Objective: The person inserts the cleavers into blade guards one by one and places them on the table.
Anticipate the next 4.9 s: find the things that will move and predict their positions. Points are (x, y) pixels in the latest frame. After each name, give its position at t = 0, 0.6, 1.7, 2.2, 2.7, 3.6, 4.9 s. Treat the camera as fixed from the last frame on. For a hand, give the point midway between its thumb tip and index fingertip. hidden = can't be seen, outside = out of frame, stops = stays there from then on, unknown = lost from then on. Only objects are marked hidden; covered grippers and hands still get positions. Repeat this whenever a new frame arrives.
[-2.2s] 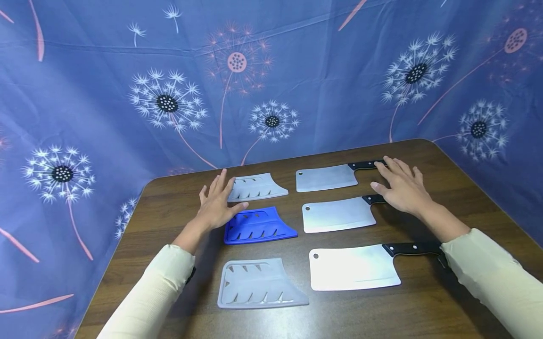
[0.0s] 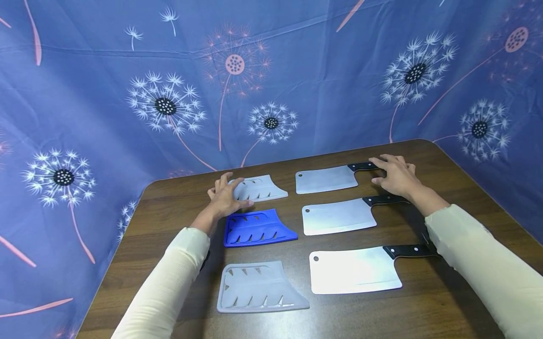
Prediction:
steel cleaver with black handle: (336, 178) (336, 178) (336, 178) (336, 177) (332, 174) (334, 171) (343, 158)
translucent white blade guard: (254, 189) (254, 189) (254, 189) (256, 189) (256, 190) (254, 188) (248, 169)
left hand: (252, 190) (249, 189) (256, 191) (257, 191) (257, 192) (255, 191) (245, 172)
right hand: (379, 169) (379, 167) (370, 169) (369, 169) (371, 169) (378, 166) (395, 154)

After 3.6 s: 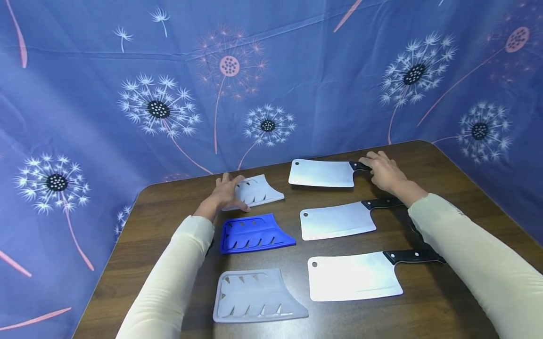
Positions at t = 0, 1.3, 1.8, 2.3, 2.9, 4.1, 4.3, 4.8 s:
steel cleaver with black handle: (332, 173) (341, 161) (336, 162) (334, 163) (331, 164) (331, 165) (331, 166) (318, 173)
translucent white blade guard: (250, 191) (244, 173) (246, 173) (246, 173) (245, 172) (246, 173) (246, 174) (252, 178)
left hand: (252, 194) (241, 175) (241, 175) (242, 175) (241, 174) (242, 175) (242, 176) (247, 179)
right hand: (377, 168) (394, 156) (391, 156) (388, 157) (386, 157) (385, 157) (383, 158) (368, 163)

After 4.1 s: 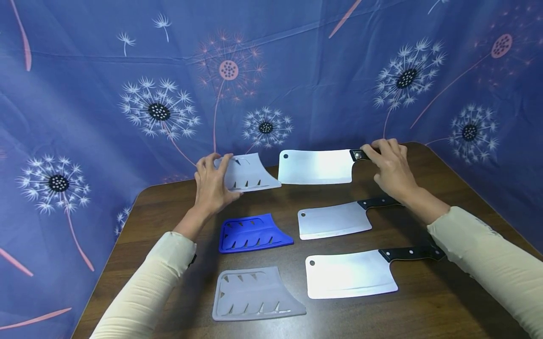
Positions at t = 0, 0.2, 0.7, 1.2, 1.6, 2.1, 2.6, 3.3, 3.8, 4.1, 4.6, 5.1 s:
steel cleaver with black handle: (327, 166) (327, 167) (315, 173) (309, 174) (311, 173) (304, 177) (302, 176) (287, 179) (286, 181) stops
translucent white blade guard: (244, 173) (244, 174) (251, 178) (251, 178) (252, 178) (259, 181) (258, 180) (275, 181) (274, 182) (274, 183) stops
left hand: (241, 175) (241, 176) (246, 179) (248, 180) (248, 180) (254, 182) (254, 182) (271, 181) (272, 183) (274, 183) (275, 185) (276, 188)
right hand: (379, 158) (377, 159) (363, 163) (357, 163) (357, 162) (351, 166) (348, 165) (330, 168) (329, 168) (327, 168) (326, 170) (324, 172)

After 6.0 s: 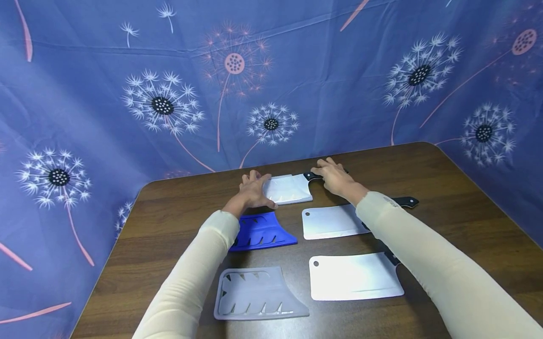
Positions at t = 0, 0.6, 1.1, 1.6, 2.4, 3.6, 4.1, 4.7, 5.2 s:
left hand: (279, 191) (278, 192) (276, 191) (270, 197) (270, 208) (264, 231) stops
right hand: (325, 175) (322, 176) (319, 173) (329, 179) (350, 184) (384, 196) (385, 205) stops

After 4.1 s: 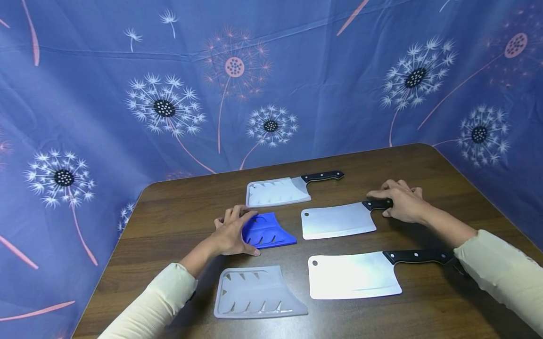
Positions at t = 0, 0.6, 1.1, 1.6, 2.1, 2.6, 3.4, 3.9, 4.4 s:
steel cleaver with black handle: (350, 218) (350, 220) (349, 219) (349, 215) (348, 206) (347, 200) (346, 193) stops
blue blade guard: (257, 231) (257, 231) (258, 232) (258, 232) (259, 225) (258, 215) (259, 202) stops
left hand: (263, 233) (263, 233) (264, 234) (264, 234) (264, 227) (263, 216) (263, 205) stops
right hand: (383, 205) (380, 207) (381, 207) (383, 203) (389, 195) (392, 190) (395, 183) stops

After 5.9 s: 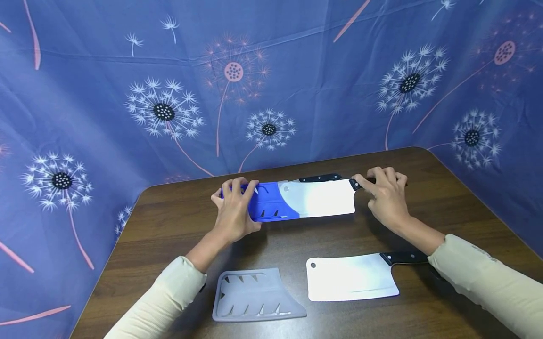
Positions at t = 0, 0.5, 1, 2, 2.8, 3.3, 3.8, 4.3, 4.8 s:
steel cleaver with black handle: (327, 198) (320, 200) (317, 200) (317, 200) (309, 206) stops
blue blade guard: (262, 202) (270, 205) (267, 205) (269, 209) (274, 210) stops
left hand: (265, 204) (272, 206) (271, 206) (272, 211) (276, 213) stops
right hand: (373, 185) (364, 186) (359, 185) (355, 184) (347, 191) (347, 190) (347, 190) (347, 189) (343, 187)

